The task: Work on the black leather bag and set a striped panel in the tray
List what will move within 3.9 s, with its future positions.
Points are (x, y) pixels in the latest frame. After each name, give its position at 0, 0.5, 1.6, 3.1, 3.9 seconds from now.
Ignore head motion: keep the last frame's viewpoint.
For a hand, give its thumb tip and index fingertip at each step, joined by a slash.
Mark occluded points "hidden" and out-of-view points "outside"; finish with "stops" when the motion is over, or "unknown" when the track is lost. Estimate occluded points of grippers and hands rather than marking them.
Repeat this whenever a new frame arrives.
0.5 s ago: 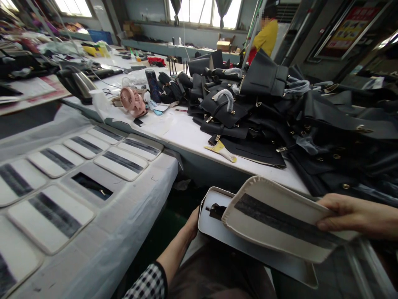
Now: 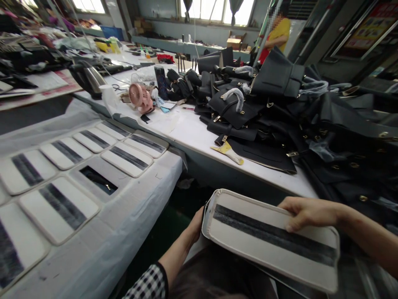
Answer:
cream panel with dark stripe: (272, 238) (263, 238) (264, 237) (267, 241) (272, 242)
cream rimmed rectangular tray: (261, 250) (261, 245) (265, 243) (272, 245) (280, 248)
right hand: (290, 234)/(277, 232) (274, 230)/(253, 210) (223, 232)/(214, 210) (224, 235)/(217, 212) (225, 235)/(220, 213)

